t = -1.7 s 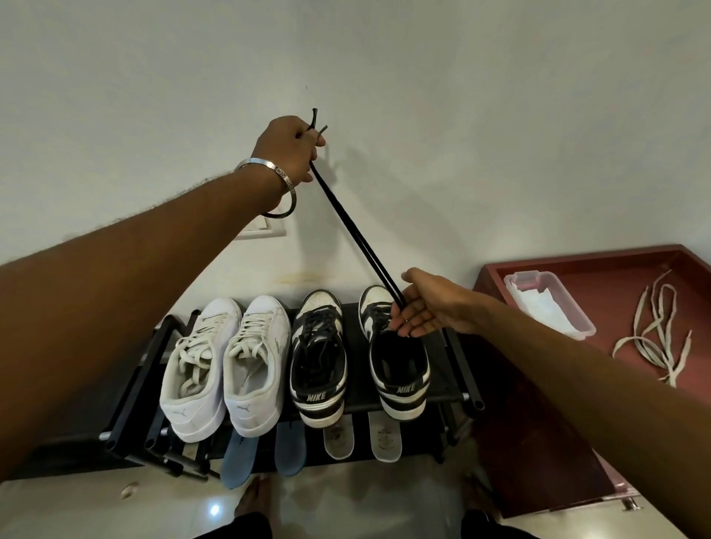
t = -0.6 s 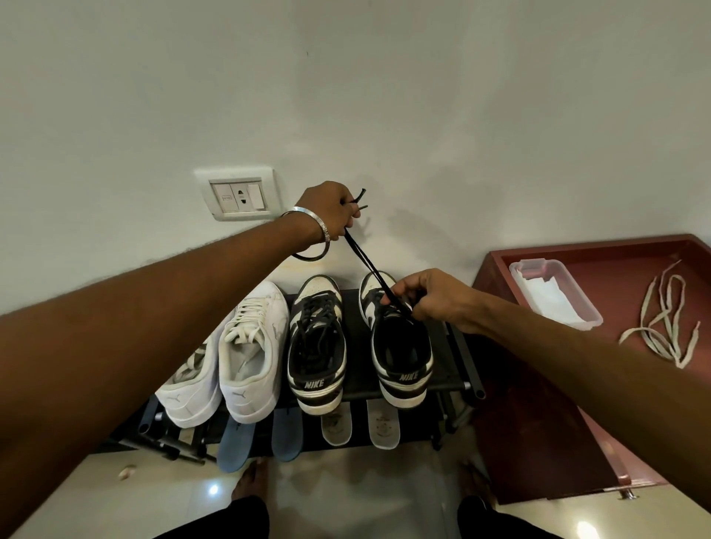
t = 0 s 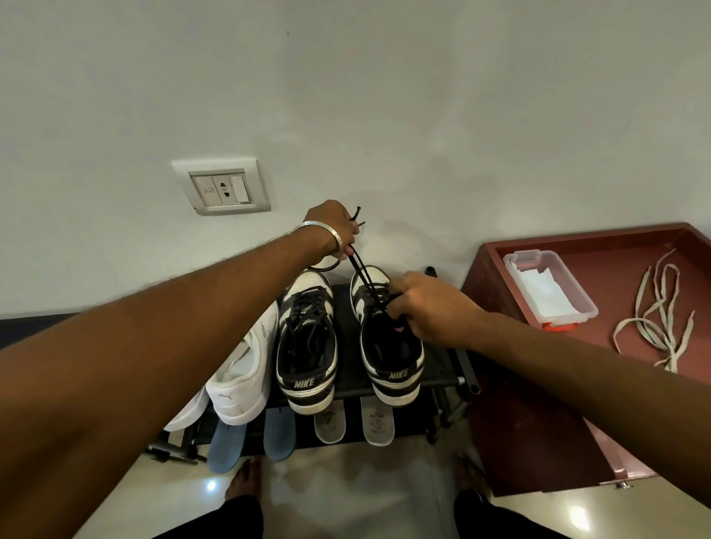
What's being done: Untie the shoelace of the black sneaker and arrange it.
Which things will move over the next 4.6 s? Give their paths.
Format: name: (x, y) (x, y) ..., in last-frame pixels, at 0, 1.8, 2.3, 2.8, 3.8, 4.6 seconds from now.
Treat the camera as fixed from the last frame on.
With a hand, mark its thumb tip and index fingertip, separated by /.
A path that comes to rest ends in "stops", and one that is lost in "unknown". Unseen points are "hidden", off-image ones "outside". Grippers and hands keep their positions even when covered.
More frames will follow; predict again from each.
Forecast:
black shoelace: (364, 275) (380, 296) (381, 301) (383, 305) (374, 302) (374, 302)
black and white sneaker: (388, 337) (377, 300) (380, 306) (382, 312) (387, 326) (389, 334)
right hand: (403, 321)/(397, 323) (354, 393)/(385, 348) unknown

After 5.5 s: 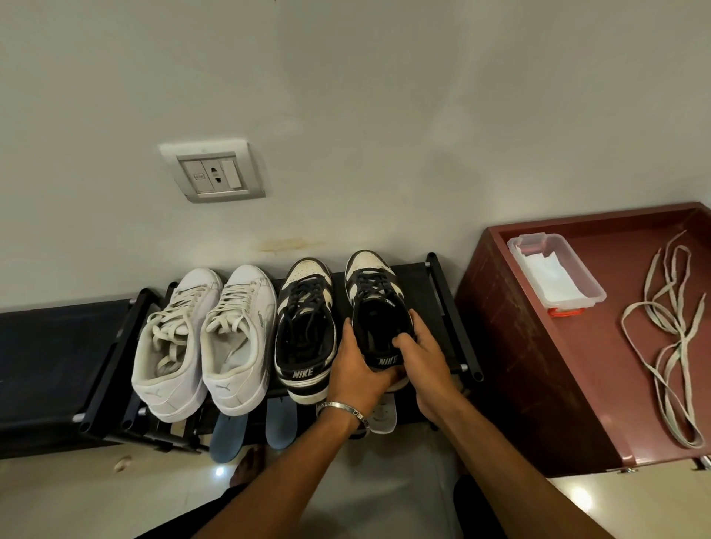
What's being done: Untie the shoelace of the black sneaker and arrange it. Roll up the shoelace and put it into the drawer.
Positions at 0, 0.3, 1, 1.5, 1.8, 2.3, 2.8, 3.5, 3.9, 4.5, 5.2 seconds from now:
white shoelace: (669, 359) (669, 359) (669, 359) (669, 359) (669, 359) (669, 359) (669, 359) (669, 359) (686, 344) (697, 354) (671, 340)
left hand: (407, 366)/(369, 317) (403, 369)/(358, 315) (346, 366)/(315, 314) (331, 367)/(317, 314) (340, 378)/(326, 324) (422, 376)/(415, 339) (496, 372)/(491, 345) (665, 376)/(675, 370) (672, 367)/(672, 354) (648, 341)/(665, 354) (635, 352)/(653, 362)
right hand: (395, 343)/(386, 312) (392, 340)/(389, 307) (362, 370)/(401, 305) (368, 376)/(401, 317) (403, 380)/(404, 359) (449, 379)/(448, 368) (535, 378)/(532, 360) (683, 385)/(684, 372) (677, 359)/(674, 363) outside (652, 361)/(639, 318)

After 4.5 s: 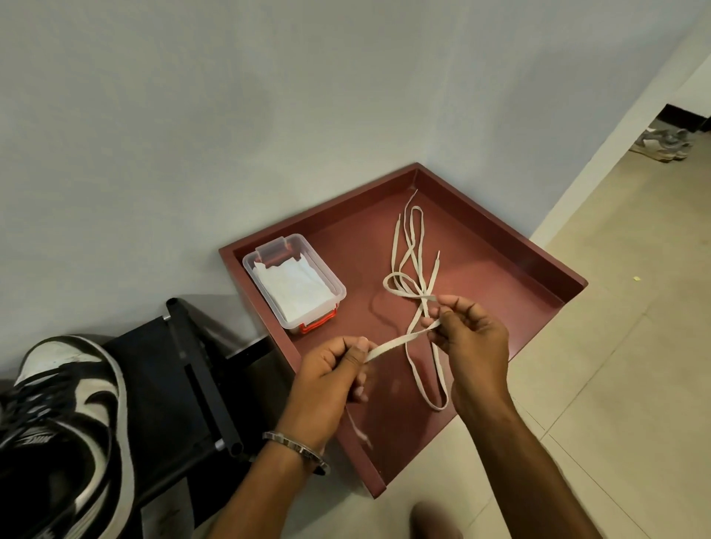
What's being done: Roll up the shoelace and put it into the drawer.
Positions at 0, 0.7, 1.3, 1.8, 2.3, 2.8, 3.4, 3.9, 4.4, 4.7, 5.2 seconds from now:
white shoelace: (416, 331) (387, 330) (406, 323) (380, 348) (346, 348) (327, 348) (346, 348) (287, 322) (337, 343) (336, 365) (317, 331)
left hand: (363, 344)/(380, 353) (357, 362)/(374, 366) (337, 340)/(356, 332) (249, 306)/(259, 297) (352, 357)/(365, 353) (297, 316)/(314, 313) (350, 358)/(363, 356) (267, 296)/(289, 281) (335, 355)/(355, 346) (324, 339)/(357, 329) (316, 316)/(342, 320)
right hand: (437, 316)/(430, 292) (385, 354)/(358, 317) (372, 358)/(360, 361) (335, 397)/(332, 403) (349, 336)/(350, 343) (347, 346)/(339, 351) (356, 317)/(353, 315) (325, 354)/(313, 365) (346, 324)/(340, 321) (350, 335)/(336, 330) (342, 343)/(338, 346)

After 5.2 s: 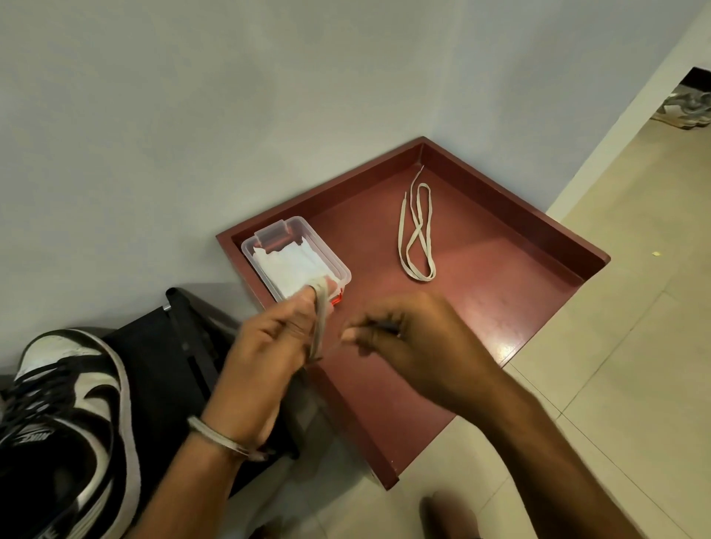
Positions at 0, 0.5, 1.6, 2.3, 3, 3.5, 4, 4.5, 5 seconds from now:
white shoelace: (318, 317) (316, 310) (312, 299) (358, 346) (381, 359) stops
white shoelace: (417, 232) (417, 232) (417, 232) (417, 232) (417, 232) (422, 249) (440, 333) (488, 354) (433, 345)
left hand: (317, 301)/(347, 304) (275, 284)/(320, 261) (325, 306)/(334, 274) (322, 319)/(340, 311) (328, 323)/(349, 322) (357, 320)/(375, 318) (406, 337)/(422, 306) (454, 370)/(475, 369) (395, 338)/(415, 352)
right hand: (348, 329)/(343, 332) (353, 336)/(342, 351) (324, 341)/(325, 342) (376, 341)/(380, 357) (423, 308)/(425, 303) (444, 273)/(444, 273) (416, 354)/(409, 352) (507, 281)/(504, 263) (425, 331)/(411, 326)

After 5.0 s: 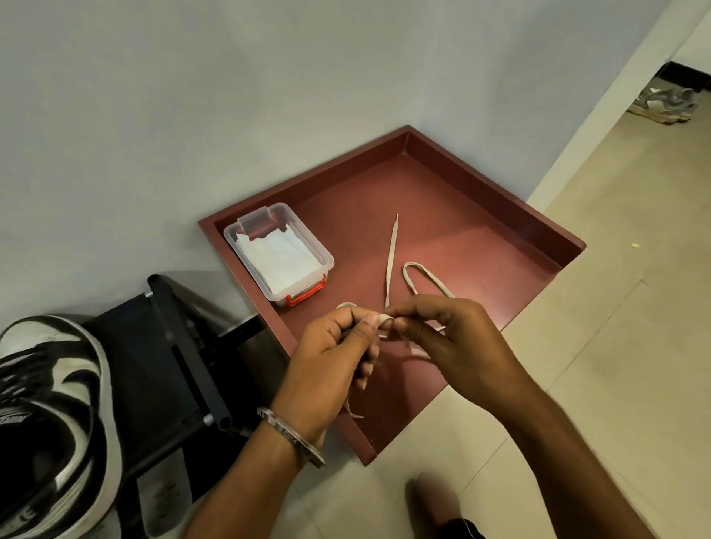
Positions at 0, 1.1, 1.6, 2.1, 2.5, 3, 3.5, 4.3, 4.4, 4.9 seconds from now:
white shoelace: (400, 317) (374, 309) (374, 303) (352, 315) (331, 291) (347, 303) (382, 339) (340, 316) (311, 286) (345, 314)
left hand: (372, 319)/(392, 333) (294, 273)/(312, 256) (374, 307)/(388, 301) (333, 292)/(364, 285) (328, 290)/(346, 281) (317, 280)/(341, 266) (385, 344)/(403, 342) (330, 297)/(368, 291) (284, 272)/(314, 248) (353, 313)/(376, 311)
right hand: (402, 313)/(389, 308) (357, 330)/(349, 335) (368, 292)/(370, 295) (370, 296)/(364, 307) (357, 319)/(353, 321) (365, 318)/(354, 316) (380, 278)/(375, 264) (365, 304)/(359, 302) (351, 325)/(345, 325) (357, 307)/(354, 298)

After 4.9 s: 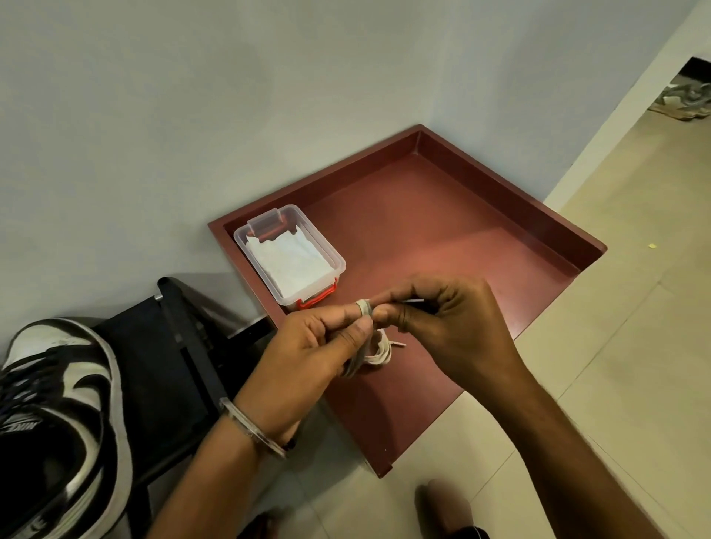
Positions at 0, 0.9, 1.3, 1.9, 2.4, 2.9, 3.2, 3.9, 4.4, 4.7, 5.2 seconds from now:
white shoelace: (362, 322) (360, 341) (364, 341) (423, 315) (424, 332) stops
red-brown drawer: hidden hidden hidden hidden hidden hidden (482, 376) (482, 376) (487, 379) (507, 396) (533, 434)
left hand: (369, 320)/(393, 318) (352, 312)/(368, 308) (357, 315)/(377, 314) (363, 318)/(375, 311) (371, 321)/(388, 323) (390, 328)/(401, 334) (446, 332)/(452, 336) (505, 393)/(496, 401) (491, 382)/(495, 394) (516, 412)/(511, 423) (585, 480)/(579, 494)
right hand: (374, 314)/(370, 304) (380, 300)/(354, 304) (378, 316)/(365, 305) (436, 300)/(434, 293) (440, 307)/(438, 296) (465, 316)/(457, 309) (516, 357)/(510, 347) (510, 380)/(508, 372) (487, 376)/(479, 374) (521, 409)/(514, 408) (587, 468)/(573, 461)

